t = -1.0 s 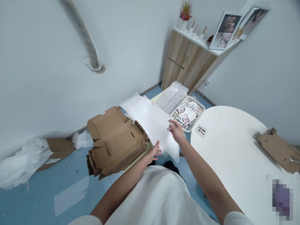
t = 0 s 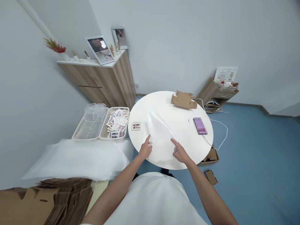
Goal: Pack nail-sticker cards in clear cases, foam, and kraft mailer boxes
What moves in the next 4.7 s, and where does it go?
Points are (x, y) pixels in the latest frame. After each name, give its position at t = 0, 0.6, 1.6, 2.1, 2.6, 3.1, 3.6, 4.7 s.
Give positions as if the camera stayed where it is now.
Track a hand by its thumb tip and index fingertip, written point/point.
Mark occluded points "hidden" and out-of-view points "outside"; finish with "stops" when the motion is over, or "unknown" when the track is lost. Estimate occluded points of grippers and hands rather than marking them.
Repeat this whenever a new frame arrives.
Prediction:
white foam sheet: (161, 134) (170, 138) (170, 141) (171, 136) (171, 136) (171, 136) (171, 136) (172, 140)
clear case with nail-sticker card: (136, 126) (136, 126) (136, 126) (136, 126) (137, 128) (159, 133) (172, 144) (171, 148)
left hand: (151, 146)/(150, 136) (163, 145)/(157, 135) (168, 151)/(166, 143) (141, 133)/(133, 127) (136, 133)/(134, 128) (154, 136)/(155, 131) (169, 148)/(170, 144) (167, 155)/(167, 156)
right hand: (175, 153)/(171, 140) (187, 149)/(184, 143) (182, 145)/(177, 140) (159, 135)/(158, 131) (141, 133)/(141, 126) (166, 139)/(164, 132) (180, 151)/(177, 143) (177, 158)/(176, 158)

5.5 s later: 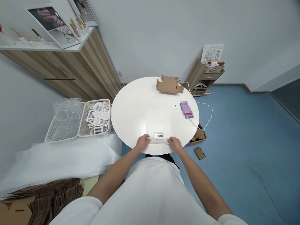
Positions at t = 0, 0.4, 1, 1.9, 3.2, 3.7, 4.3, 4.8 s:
clear case with nail-sticker card: (159, 136) (159, 136) (158, 137) (158, 139) (157, 140) (156, 131) (158, 131) (155, 133)
left hand: (150, 140)/(150, 138) (150, 139)/(153, 135) (156, 145)/(157, 140) (156, 141)/(155, 139) (154, 144)/(156, 138) (147, 130)/(146, 130) (155, 140)/(157, 133) (150, 139)/(144, 133)
right hand: (169, 140)/(169, 143) (168, 140)/(167, 138) (161, 146)/(161, 140) (162, 138)/(162, 138) (160, 144)/(158, 138) (162, 130)/(162, 128) (164, 132)/(168, 130) (162, 134)/(160, 132)

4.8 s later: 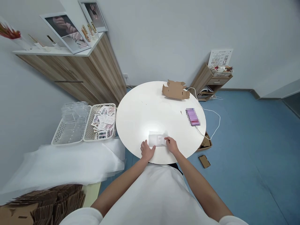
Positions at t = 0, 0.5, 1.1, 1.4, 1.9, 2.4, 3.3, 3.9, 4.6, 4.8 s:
white foam sheet: (158, 139) (159, 140) (158, 140) (158, 140) (160, 141) (158, 140) (151, 137) (127, 123) (125, 121) (126, 120)
left hand: (155, 146)/(148, 140) (157, 143)/(155, 141) (155, 150)/(159, 141) (154, 149)/(159, 144) (157, 142)/(156, 140) (154, 142)/(151, 139) (147, 140)/(146, 138) (125, 129)/(122, 124) (126, 129)/(122, 123) (127, 131)/(123, 125)
right hand: (167, 142)/(165, 140) (165, 144)/(165, 139) (160, 150)/(158, 144) (161, 147)/(158, 144) (162, 143)/(162, 140) (163, 141)/(165, 136) (156, 139)/(156, 137) (130, 125)/(131, 124) (129, 122)/(131, 120) (132, 124)/(134, 122)

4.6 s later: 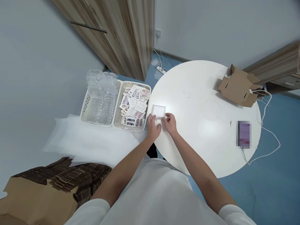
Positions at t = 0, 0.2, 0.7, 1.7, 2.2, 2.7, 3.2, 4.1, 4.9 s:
kraft mailer box: (37, 202) (37, 202) (37, 202) (35, 221) (49, 204) (33, 213) (33, 221) (74, 206) (199, 158)
left hand: (159, 125)/(155, 115) (160, 128)/(157, 119) (163, 152)/(162, 145) outside outside outside outside outside (179, 173)/(176, 163)
right hand: (165, 118)/(166, 115) (169, 123)/(169, 119) (180, 149)/(179, 144) (73, 209)/(64, 200) (69, 189)/(67, 185) (31, 209)/(47, 196) outside/(79, 217) (109, 202)/(97, 186) (224, 175)/(222, 166)

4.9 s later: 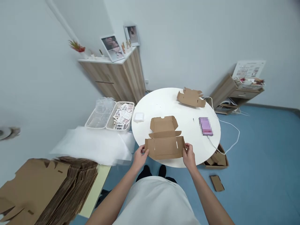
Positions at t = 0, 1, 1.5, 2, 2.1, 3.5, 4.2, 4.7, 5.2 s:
kraft mailer box: (164, 139) (172, 134) (173, 133) (174, 132) (172, 131) (167, 136) (167, 135) (166, 136) (165, 137)
left hand: (148, 150)/(147, 145) (158, 140)/(155, 131) (161, 145)/(165, 146) (166, 144)/(169, 135) (167, 145)/(169, 132) (153, 145)/(147, 137) (152, 140)/(153, 136) (156, 144)/(155, 142) (153, 145)/(153, 141)
right hand: (183, 148)/(184, 144) (188, 144)/(194, 140) (186, 126)/(186, 125) (184, 125)/(181, 125) (183, 124)/(181, 125) (173, 153)/(174, 136) (172, 153)/(172, 136) (171, 154)/(171, 136) (170, 159)/(171, 137)

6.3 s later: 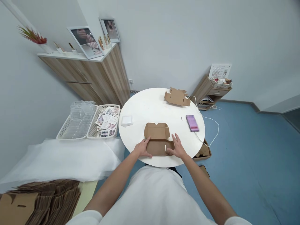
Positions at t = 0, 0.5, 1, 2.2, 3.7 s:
kraft mailer box: (157, 139) (158, 138) (157, 138) (163, 136) (166, 126)
left hand: (152, 157)/(150, 137) (153, 156)/(149, 137) (156, 156)/(150, 137) (152, 150)/(151, 146) (158, 138)/(157, 134)
right hand: (168, 150)/(172, 136) (173, 150)/(171, 140) (166, 146)/(168, 140) (171, 146)/(172, 146) (176, 137)/(175, 135)

